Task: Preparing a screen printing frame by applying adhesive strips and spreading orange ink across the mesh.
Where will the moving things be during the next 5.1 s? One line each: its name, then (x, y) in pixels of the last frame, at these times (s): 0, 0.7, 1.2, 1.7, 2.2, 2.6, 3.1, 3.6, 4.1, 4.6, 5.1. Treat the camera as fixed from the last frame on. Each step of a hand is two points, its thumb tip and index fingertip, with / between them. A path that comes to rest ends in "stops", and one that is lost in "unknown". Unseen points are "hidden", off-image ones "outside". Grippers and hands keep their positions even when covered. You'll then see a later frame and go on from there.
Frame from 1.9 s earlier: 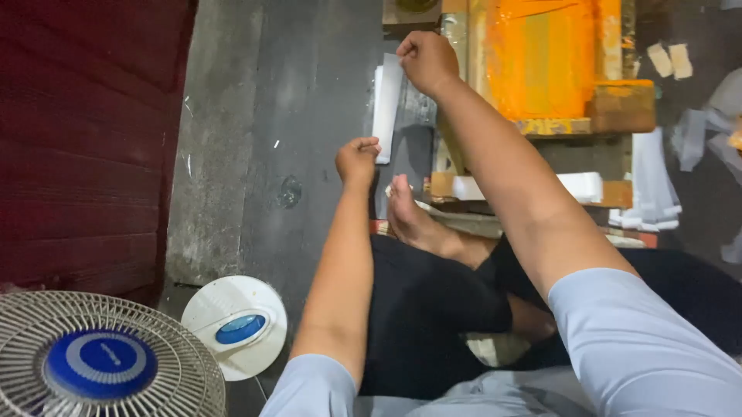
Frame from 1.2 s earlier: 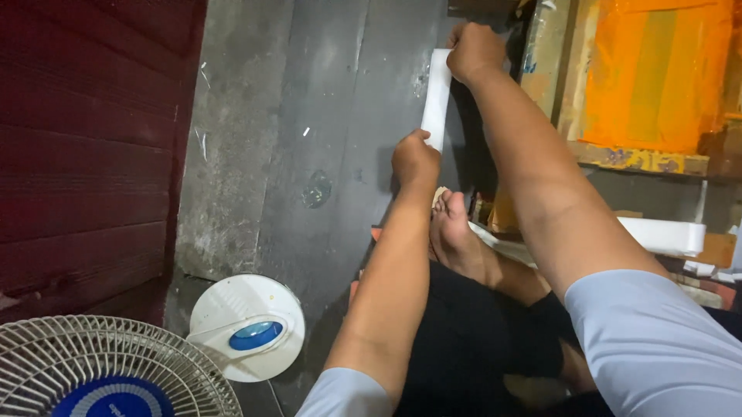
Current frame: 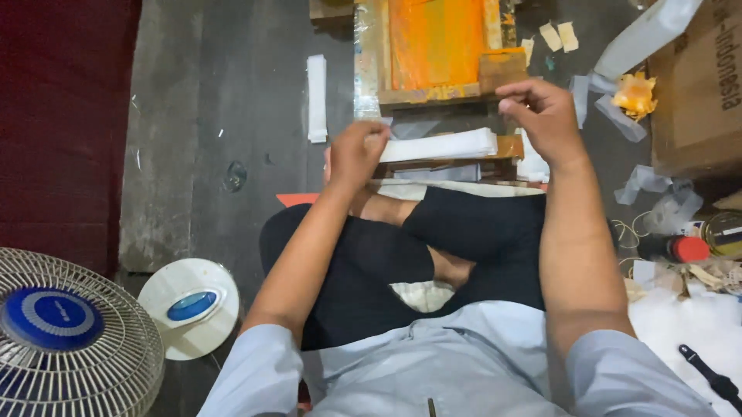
translucent white strip: hidden (438, 147) (438, 147) (443, 144) (422, 92) (434, 78) (448, 96) (471, 114) (475, 114) (477, 101) (453, 67)
left hand: (389, 136)/(384, 130) (404, 163)/(400, 141) (408, 164)/(402, 141) (409, 164)/(404, 132) (408, 114)/(396, 89) (432, 136)/(421, 90) (432, 151)/(429, 115) (438, 172)/(447, 142) (443, 137)/(460, 147) (437, 149)/(439, 130) (425, 133)/(418, 116)
right hand: (501, 104)/(502, 89) (472, 153)/(466, 137) (475, 153)/(472, 135) (480, 134)/(473, 131) (457, 117)/(457, 101) (435, 126)/(441, 91) (449, 112)/(450, 100) (489, 74)/(490, 76) (501, 72)/(495, 63) (510, 66)/(495, 56) (440, 123)/(441, 90)

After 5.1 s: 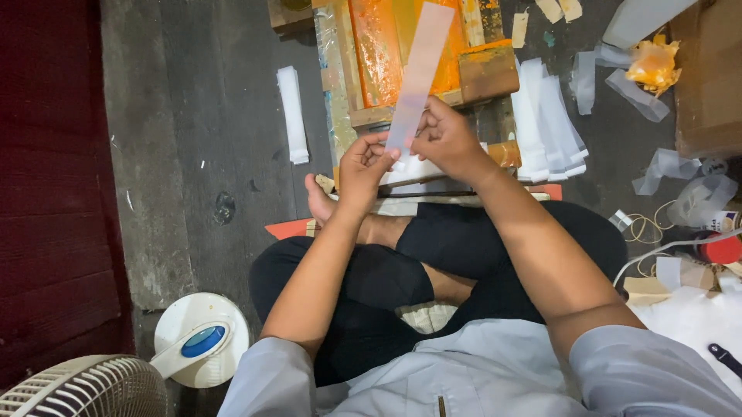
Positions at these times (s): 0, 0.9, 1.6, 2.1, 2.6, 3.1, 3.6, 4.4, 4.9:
translucent white strip: (417, 79) (438, 114) (433, 138) (419, 181) (398, 117) (398, 83) (409, 71) (406, 72) (409, 118)
wooden screen printing frame with orange ink: (406, 38) (406, 38) (406, 38) (419, 35) outside outside outside outside (403, 9)
wooden squeegee: (488, 72) (488, 72) (488, 72) (500, 66) (500, 36) outside outside outside (490, 27)
left hand: (397, 153)/(389, 135) (407, 173)/(407, 157) (399, 181)/(402, 164) (389, 202)/(394, 182) (394, 159)/(384, 131) (423, 151)/(410, 136) (449, 144)/(418, 115) (438, 152)/(420, 120) (348, 159)/(333, 133)
right hand: (410, 145)/(406, 109) (457, 94)/(458, 77) (467, 118)/(469, 61) (466, 107)/(474, 81) outside outside outside (460, 2)/outside (468, 75)/(468, 18)

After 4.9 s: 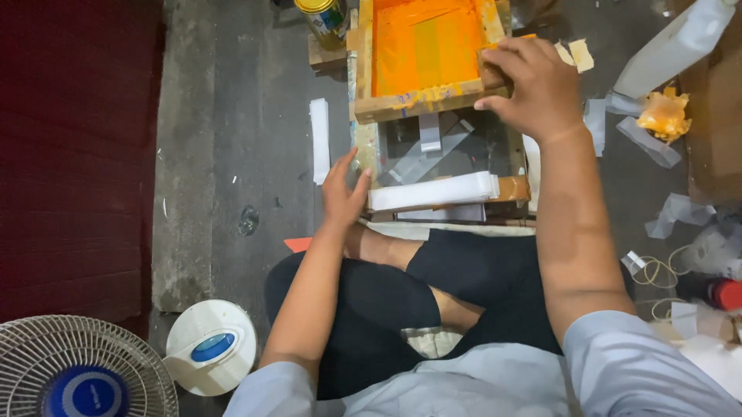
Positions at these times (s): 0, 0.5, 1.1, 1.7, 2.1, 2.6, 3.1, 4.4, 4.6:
wooden screen printing frame with orange ink: (428, 44) (424, 69) (404, 72) (399, 74) (401, 73) (394, 70) stops
wooden squeegee: (506, 63) (500, 105) (461, 93) (418, 93) (425, 121) (417, 63) (428, 123) (416, 65) (419, 78)
left hand: (367, 175)/(355, 151) (382, 178)/(369, 153) (376, 170)/(364, 141) (378, 170)/(368, 143) (379, 164)/(371, 140) (378, 166)/(369, 142) stops
right hand: (485, 105)/(486, 54) (476, 139)/(478, 100) (462, 86)/(456, 76) (428, 94)/(422, 96) (424, 124)/(422, 125) (413, 58)/(415, 64) (429, 127)/(423, 126) (409, 60)/(410, 50) (420, 83)/(415, 75)

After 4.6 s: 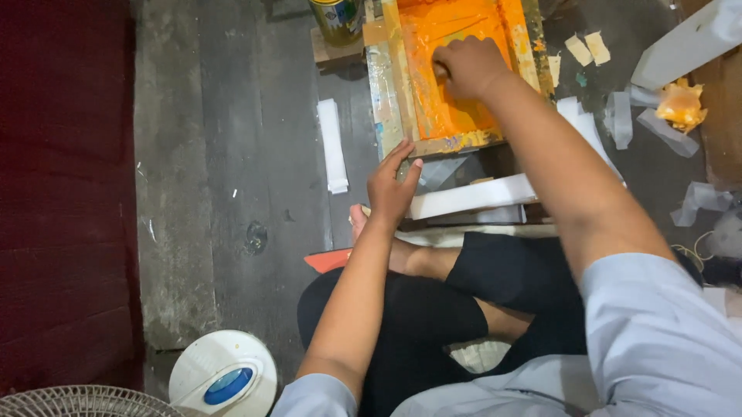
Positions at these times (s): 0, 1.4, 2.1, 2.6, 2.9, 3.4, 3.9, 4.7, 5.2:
wooden squeegee: (454, 73) (454, 59) (461, 133) (452, 46) (463, 97) (455, 54) (461, 119) (461, 92) (454, 65)
right hand: (451, 78)/(445, 70) (456, 63)/(445, 55) (470, 133)/(452, 131) (443, 43)/(444, 37) (462, 97)/(457, 95) (455, 54)/(449, 44) (465, 122)/(445, 114) (461, 100)/(453, 94) (454, 71)/(443, 64)

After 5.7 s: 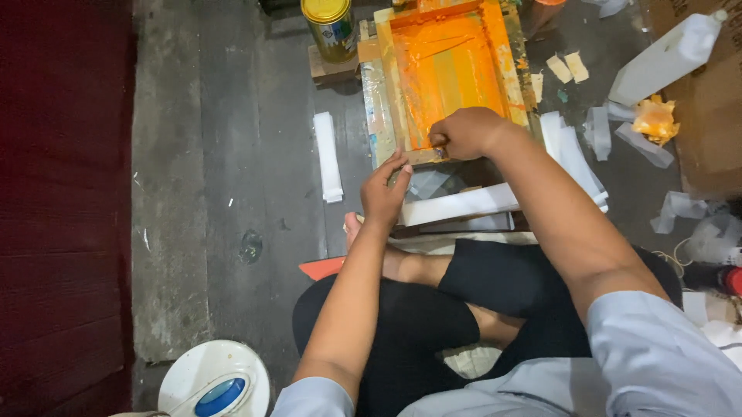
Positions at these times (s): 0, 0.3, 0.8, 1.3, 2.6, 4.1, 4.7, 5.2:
translucent white strip: hidden hidden hidden hidden hidden (479, 140) (473, 123) (491, 138)
wooden screen printing frame with orange ink: (445, 76) (447, 76) (448, 76) (446, 76) (455, 80) (474, 53) (479, 46) (479, 45)
wooden squeegee: (452, 142) (447, 83) (449, 133) (445, 65) (522, 125) (559, 74) (564, 56) (564, 60)
left hand: (409, 168)/(407, 158) (410, 171)/(407, 160) (409, 169)/(406, 158) (408, 168)/(405, 158) (420, 183)/(399, 152) (429, 188)/(421, 172) (453, 169)/(455, 150) (443, 186)/(445, 169)
right hand: (452, 153)/(444, 145) (451, 88)/(438, 80) (454, 140)/(442, 133) (445, 78)/(438, 68) (516, 149)/(504, 120) (523, 112)/(535, 82) (526, 91)/(549, 59) (528, 96)/(548, 65)

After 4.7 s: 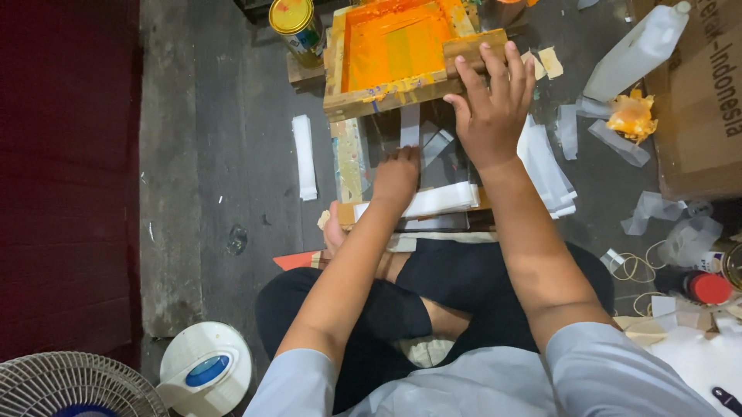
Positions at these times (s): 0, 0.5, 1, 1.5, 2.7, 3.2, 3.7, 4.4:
translucent white strip: (410, 123) (404, 138) (398, 173) (395, 150) (428, 154) (438, 164) (454, 169) (439, 153)
wooden screen printing frame with orange ink: (399, 49) (397, 48) (403, 59) (407, 72) (418, 76) stops
wooden squeegee: (475, 54) (475, 59) (473, 88) (468, 110) (487, 111) stops
left hand: (411, 167)/(413, 148) (387, 184)/(388, 167) (351, 201)/(353, 191) (361, 188)/(359, 178) (404, 190)/(401, 190) (409, 198)/(407, 197) (420, 211)/(422, 197) (411, 205)/(404, 195)
right hand: (448, 90)/(457, 59) (451, 95)/(457, 64) (454, 123)/(457, 86) (452, 146)/(445, 105) (437, 128)/(438, 129) (458, 110)/(455, 104) (473, 95)/(469, 92) (447, 112)/(441, 109)

